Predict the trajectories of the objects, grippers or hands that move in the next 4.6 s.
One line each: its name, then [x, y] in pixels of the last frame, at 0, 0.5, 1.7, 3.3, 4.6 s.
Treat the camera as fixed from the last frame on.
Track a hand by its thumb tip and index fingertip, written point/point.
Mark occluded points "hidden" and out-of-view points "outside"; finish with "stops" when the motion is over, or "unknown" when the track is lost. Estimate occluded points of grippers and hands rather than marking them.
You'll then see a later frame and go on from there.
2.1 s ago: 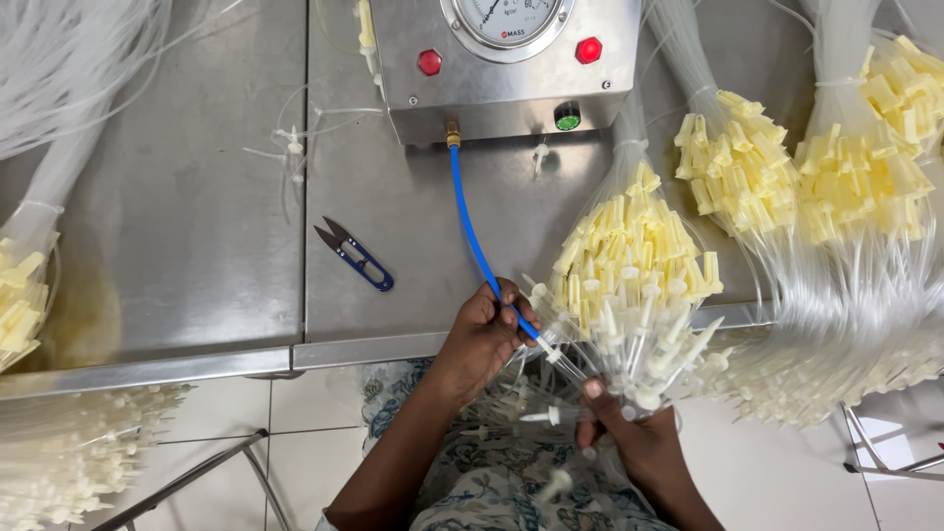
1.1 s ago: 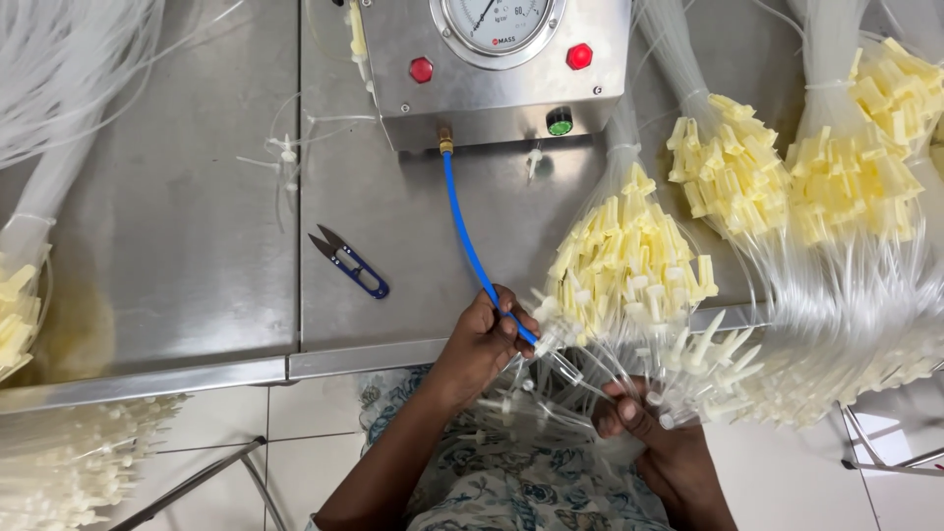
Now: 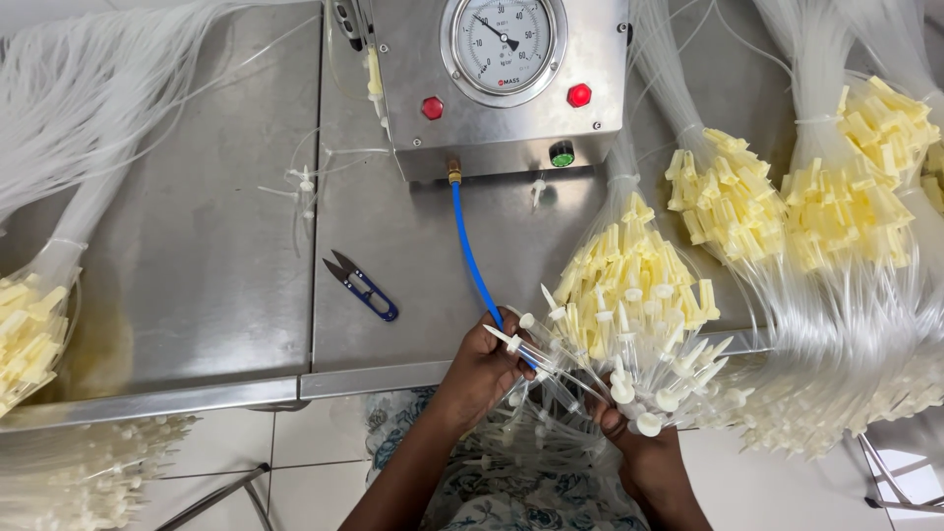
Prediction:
bunch of clear IV tubes with white spikes: [649, 376] [660, 376] [604, 361] [626, 388] [622, 406]
left hand: [523, 342]/[516, 331] [516, 334]/[520, 330] [514, 332]/[511, 330] [642, 487]/[598, 312] [620, 432]/[560, 341]
right hand: [604, 409]/[603, 392] [606, 415]/[610, 388] [558, 406]/[554, 405] unknown

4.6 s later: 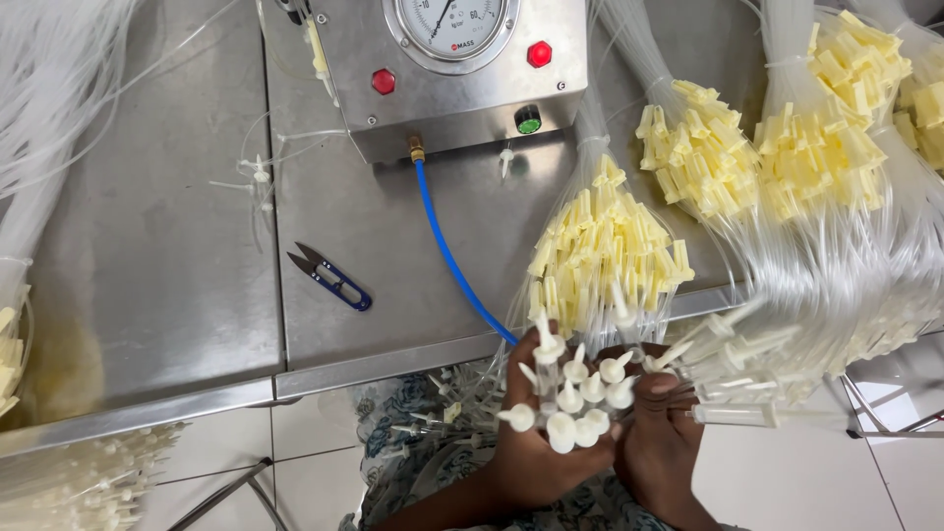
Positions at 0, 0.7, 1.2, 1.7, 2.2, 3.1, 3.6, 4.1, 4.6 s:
bunch of clear IV tubes with white spikes: [605, 391] [580, 383] [567, 391] [598, 395] [562, 365] [556, 391] [547, 378] [557, 388] [543, 381]
left hand: [602, 421]/[537, 331] [592, 420]/[563, 363] [601, 424]/[550, 353] [609, 456]/[565, 343] [581, 409]/[558, 327] [597, 441]/[593, 419] [589, 431]/[583, 385] [603, 450]/[597, 387] [582, 430]/[570, 370]
right hand: [653, 378]/[631, 367] [633, 399]/[624, 374] [617, 408]/[609, 396] [633, 394]/[638, 337] [589, 420]/[595, 394] [636, 396]/[632, 356] [605, 390]/[602, 339] [619, 398]/[601, 340] [620, 389]/[629, 345]

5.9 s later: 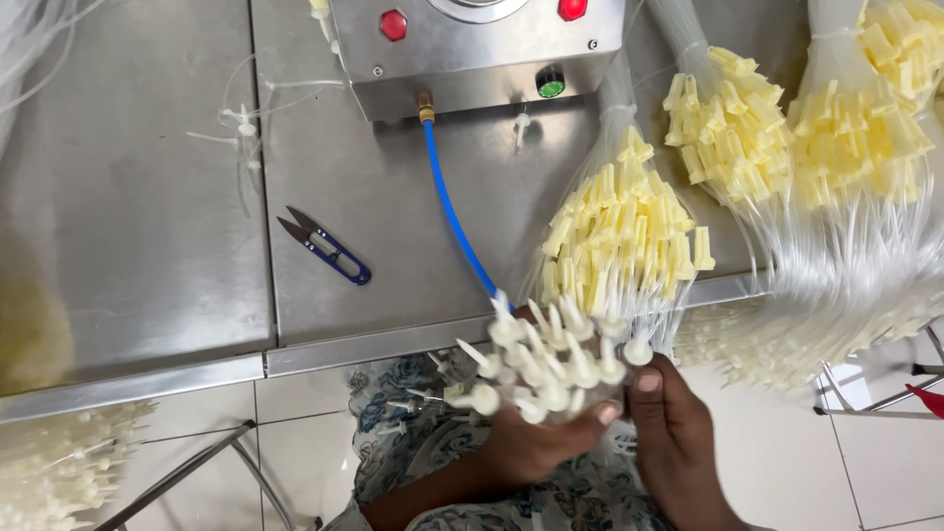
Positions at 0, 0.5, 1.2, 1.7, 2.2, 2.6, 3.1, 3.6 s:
bunch of clear IV tubes with white spikes: [553, 366] [605, 385] [669, 345] [667, 347] [667, 334] [670, 320] [644, 312] [613, 306]
left hand: [604, 407]/[596, 352] [619, 443]/[622, 369] [566, 413]/[553, 261] [578, 346]/[553, 252] [627, 434]/[561, 311] [506, 321]/[472, 272] [499, 292]/[507, 286] [510, 302]/[507, 293]

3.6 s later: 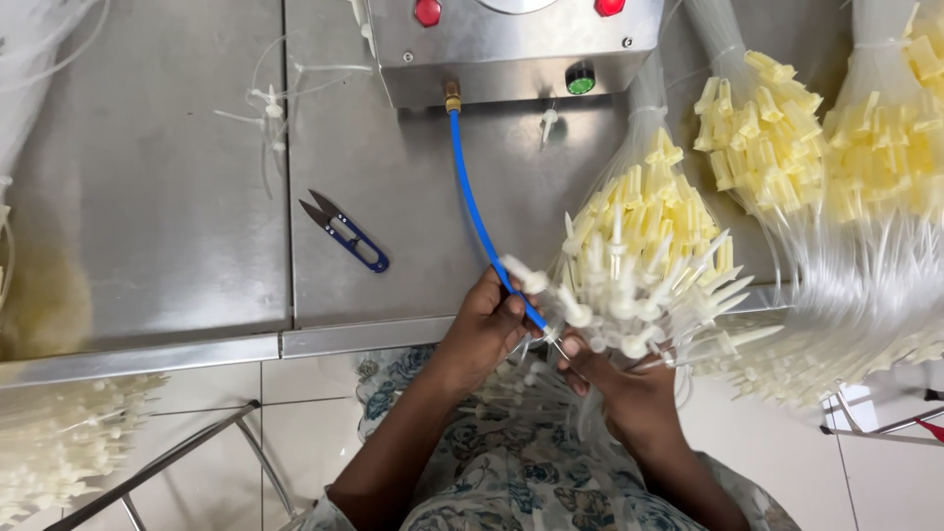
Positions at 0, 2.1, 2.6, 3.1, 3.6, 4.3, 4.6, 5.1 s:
bunch of clear IV tubes with white spikes: [631, 307] hidden [660, 349] [634, 329] [605, 335] [628, 365] [655, 360] [698, 380]
left hand: [527, 297]/[524, 289] [511, 302]/[512, 295] [512, 304]/[512, 298] [498, 302]/[510, 314] [506, 303]/[508, 312] [518, 304]/[515, 306] [517, 292]/[512, 305] [510, 287]/[514, 300]

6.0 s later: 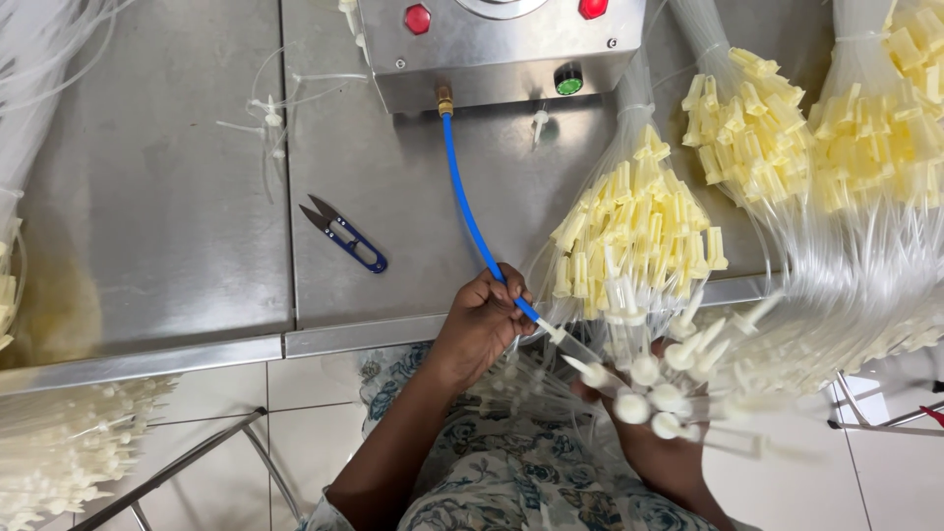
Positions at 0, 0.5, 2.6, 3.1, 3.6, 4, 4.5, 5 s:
bunch of clear IV tubes with white spikes: [667, 376] [609, 381] hidden hidden hidden [669, 356] [628, 328] [595, 359]
left hand: [513, 288]/[503, 298] [508, 282]/[518, 297] [517, 292]/[514, 298] [514, 289]/[511, 300] [519, 295]/[512, 298] [516, 287]/[511, 299] [523, 307]/[512, 297] [519, 309]/[513, 300]
right hand: [605, 451]/[610, 452] [585, 412]/[587, 401] unknown

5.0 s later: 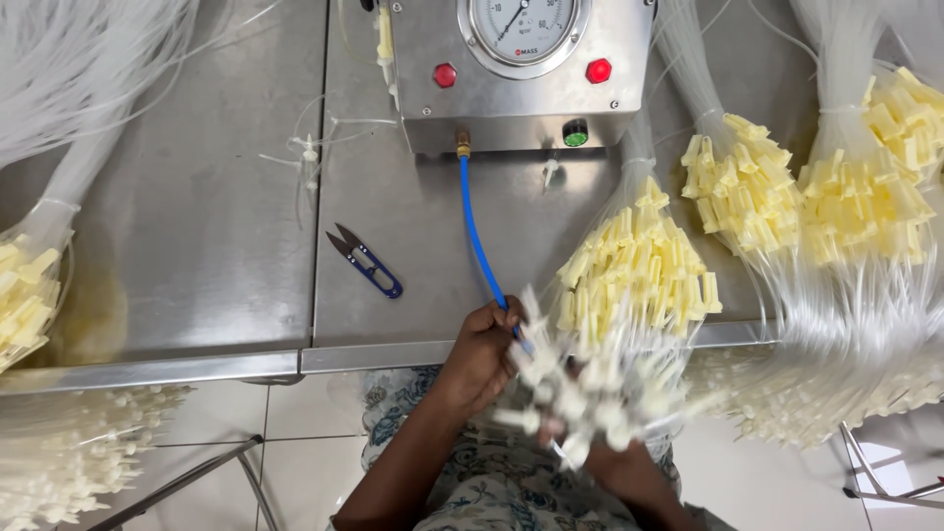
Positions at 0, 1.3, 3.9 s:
bunch of clear IV tubes with white spikes: [593, 386] [610, 326] hidden
right hand: [567, 405]/[563, 383] [564, 364]/[557, 355] unknown

